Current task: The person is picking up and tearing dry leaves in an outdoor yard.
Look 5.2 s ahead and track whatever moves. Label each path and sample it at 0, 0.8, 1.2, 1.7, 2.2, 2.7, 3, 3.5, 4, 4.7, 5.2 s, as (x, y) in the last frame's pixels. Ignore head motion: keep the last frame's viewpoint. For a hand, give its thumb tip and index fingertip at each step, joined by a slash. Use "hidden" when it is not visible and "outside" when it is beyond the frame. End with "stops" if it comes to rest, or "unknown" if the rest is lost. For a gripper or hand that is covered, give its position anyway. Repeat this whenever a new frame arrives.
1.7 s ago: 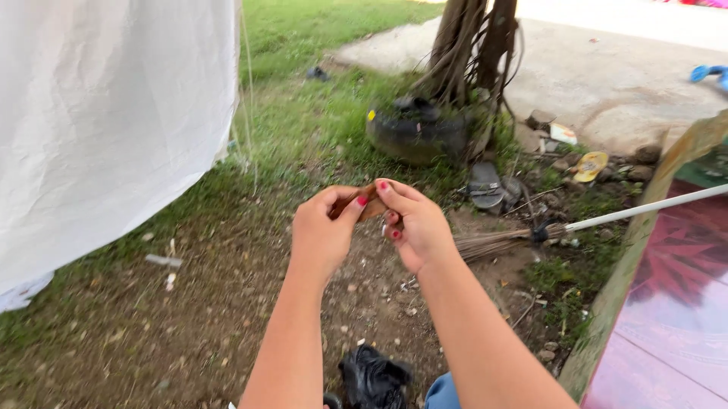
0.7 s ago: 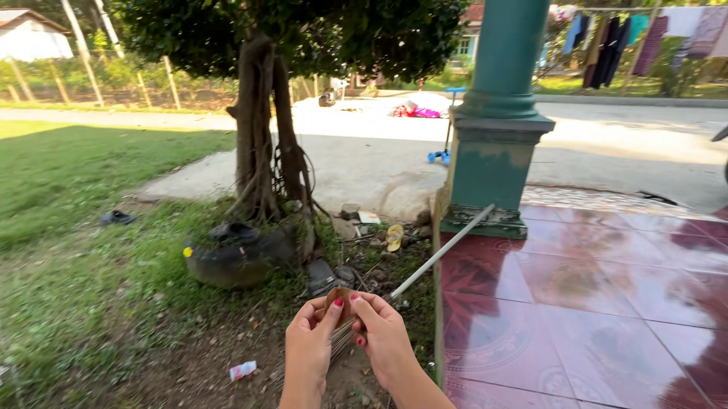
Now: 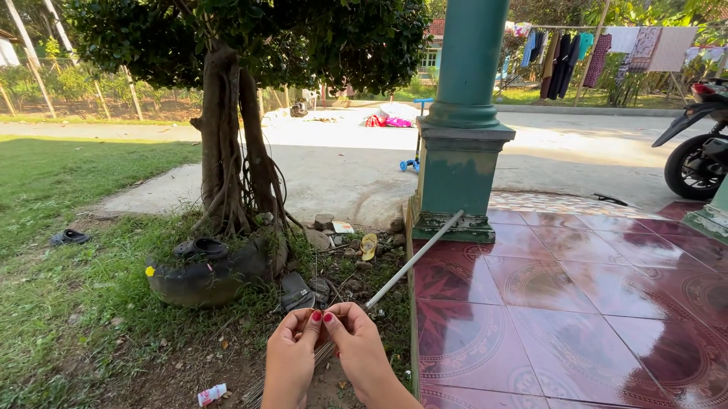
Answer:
dry brown leaf: (321, 327) (317, 327) (321, 311) (323, 318) (292, 315) (287, 314) (313, 320) (317, 325) (332, 320) (308, 329) (202, 377)
torn brown leaf pieces: hidden hidden hidden hidden (365, 322) (350, 323) (351, 340) (344, 349) hidden hidden hidden
left hand: (316, 315)/(322, 315) (302, 313)/(312, 315) (310, 314)/(315, 307) (315, 322)/(320, 324) (289, 324)/(293, 328) (282, 324)/(286, 328) (308, 327)/(311, 331) (311, 333)/(313, 334) (326, 331)/(325, 332) (290, 328)/(291, 330) (167, 388)/(175, 387)
right hand: (328, 316)/(325, 318) (334, 310)/(325, 312) (341, 306)/(333, 307) (345, 305)/(337, 308) (369, 300)/(363, 305) (357, 305)/(351, 303) (353, 310)/(339, 318) (339, 311)/(331, 317) (342, 316)/(339, 320) (324, 316)/(322, 319) (230, 351)/(223, 353)

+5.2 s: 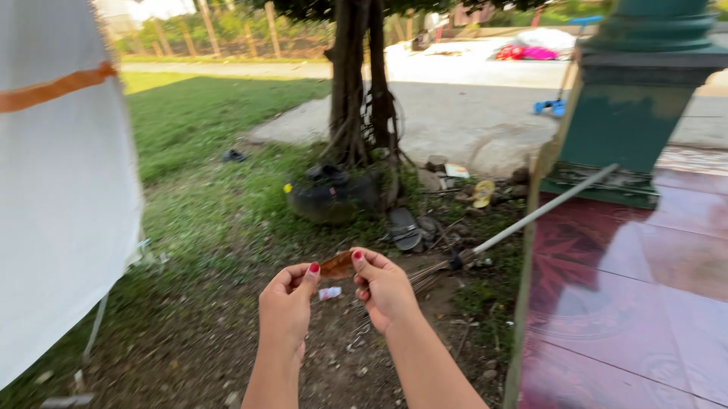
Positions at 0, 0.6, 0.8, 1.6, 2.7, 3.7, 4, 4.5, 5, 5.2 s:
dry brown leaf: (337, 266) (247, 297) (237, 301) (263, 288) (278, 287) (281, 274) (292, 266) (298, 266) (257, 268) (280, 261)
torn brown leaf pieces: hidden hidden hidden hidden hidden (333, 271) (313, 282) (321, 279) (329, 277) (316, 287)
left hand: (313, 266)/(318, 268) (221, 304)/(225, 306) (210, 306)/(215, 308) (243, 290)/(249, 293) (265, 280)/(268, 282) (265, 272)/(269, 274) (276, 269)/(278, 268) (293, 270)/(292, 270) (255, 275)/(254, 266) (275, 275)/(276, 267)
right hand: (358, 251)/(352, 252) (266, 282)/(263, 274) (257, 286)/(257, 279) (277, 272)/(273, 272) (285, 274)/(284, 276) (331, 255)/(329, 260) (309, 246)/(301, 261) (303, 259)/(304, 259) (326, 253)/(317, 259) (324, 253)/(309, 261)

